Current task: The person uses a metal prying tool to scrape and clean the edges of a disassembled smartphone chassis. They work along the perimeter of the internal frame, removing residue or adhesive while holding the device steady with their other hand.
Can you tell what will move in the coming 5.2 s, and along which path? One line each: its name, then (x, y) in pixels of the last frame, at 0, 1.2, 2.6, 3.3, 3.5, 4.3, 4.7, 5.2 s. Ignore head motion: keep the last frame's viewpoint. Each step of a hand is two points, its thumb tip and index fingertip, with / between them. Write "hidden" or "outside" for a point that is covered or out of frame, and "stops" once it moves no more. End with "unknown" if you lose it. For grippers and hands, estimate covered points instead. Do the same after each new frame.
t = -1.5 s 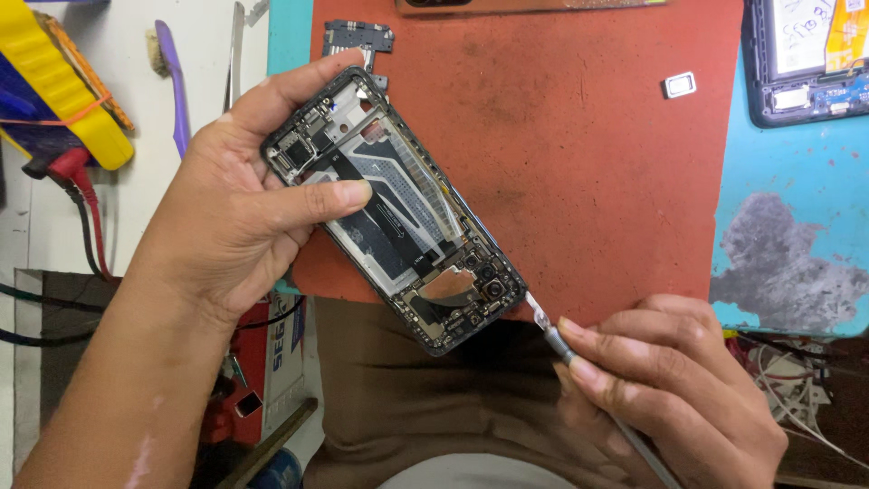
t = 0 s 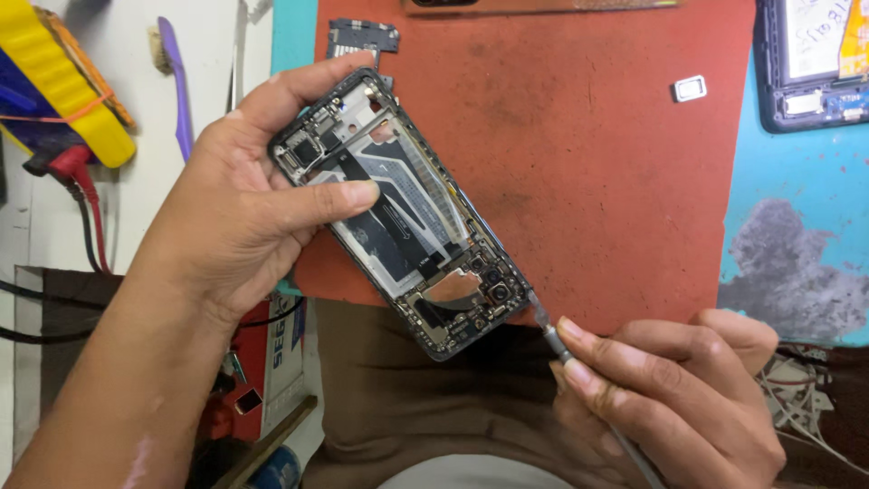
disassembled smartphone chassis: (401, 215) (401, 209) (406, 222) (408, 221) (392, 219) (399, 222) (429, 242) (427, 243)
metal prying tool with blade: (603, 402) (603, 395) (587, 410) (584, 410) (573, 403) (578, 405) (596, 425) (597, 431)
left hand: (362, 190)/(352, 59) (370, 198)/(364, 67) (381, 220)/(386, 97) (386, 211)/(392, 83) (382, 210)/(386, 76) (380, 221)/(384, 96) (398, 229)/(405, 101) (405, 226)/(412, 94)
right hand: (574, 357)/(584, 347) (578, 378)/(595, 352) (548, 380)/(577, 383) (549, 370)/(574, 373) (542, 365)/(566, 368) (561, 371)/(585, 387) (547, 368)/(575, 376) (543, 365)/(573, 366)

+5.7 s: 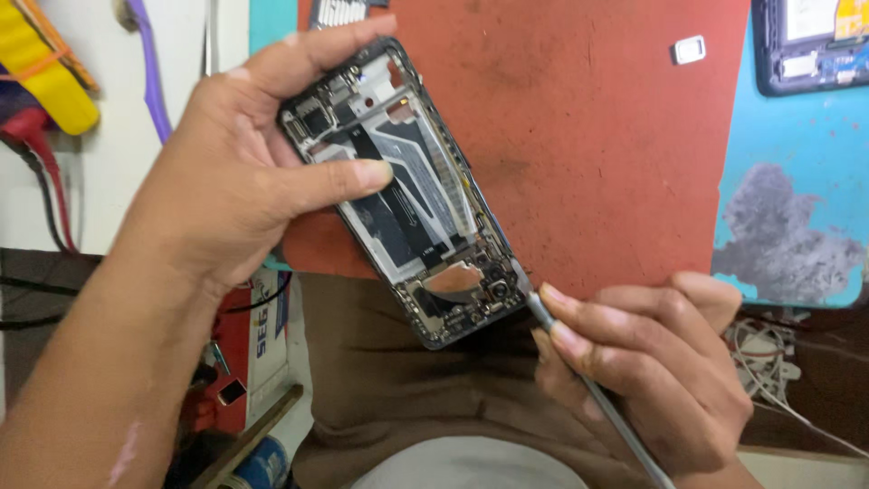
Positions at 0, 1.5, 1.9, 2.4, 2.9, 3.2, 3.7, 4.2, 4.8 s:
disassembled smartphone chassis: (403, 194) (394, 216) (372, 415) outside outside outside outside (209, 465) (444, 237)
metal prying tool with blade: (592, 383) outside (637, 446) outside outside outside (497, 486) outside (841, 450)
left hand: (412, 178)/(420, 27) (360, 209)/(347, 43) (322, 454)/(274, 271) outside/(297, 380) outside/(247, 357) outside/(160, 371) outside/(103, 384) outside/(65, 371) (411, 211)/(370, 53)
right hand: (551, 332)/(585, 349) (768, 453)/(762, 386) outside/(566, 416) outside (585, 480)/outside (706, 466)/(663, 405) (552, 461)/(446, 406) outside/(524, 396) (812, 441)/(826, 432)

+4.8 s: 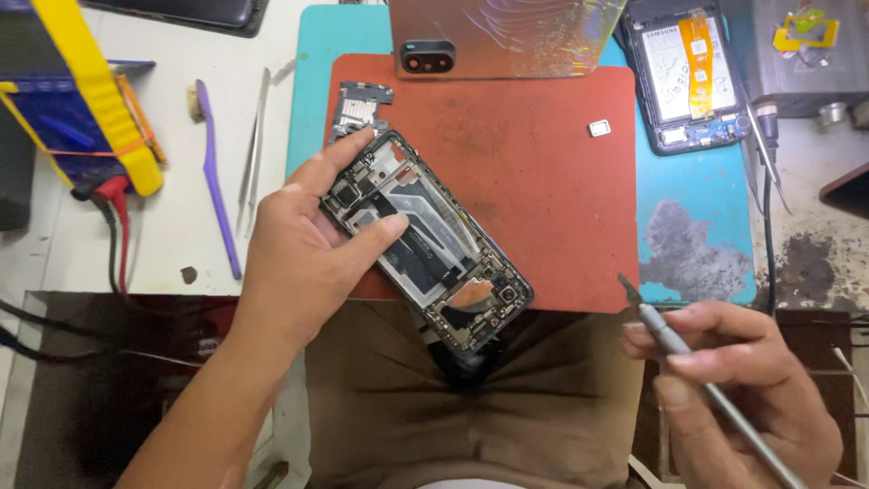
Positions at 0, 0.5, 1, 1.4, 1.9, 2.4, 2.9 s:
disassembled smartphone chassis: (426, 242) (444, 224) (446, 227) (439, 228) stops
metal prying tool with blade: (711, 388) (611, 358) (583, 389) (569, 369) (563, 358) (553, 329) (549, 319)
left hand: (405, 223)/(380, 130) (420, 218)/(410, 144) (426, 227)/(417, 152) (424, 230)/(413, 153) (422, 232)/(412, 151) (425, 229)/(415, 147) (425, 236)/(415, 155)
right hand: (694, 386)/(701, 377) (626, 365)/(619, 341) (601, 387)/(589, 361) (577, 366)/(575, 351) (552, 353)/(554, 333) (542, 318)/(564, 314) (532, 309)/(554, 302)

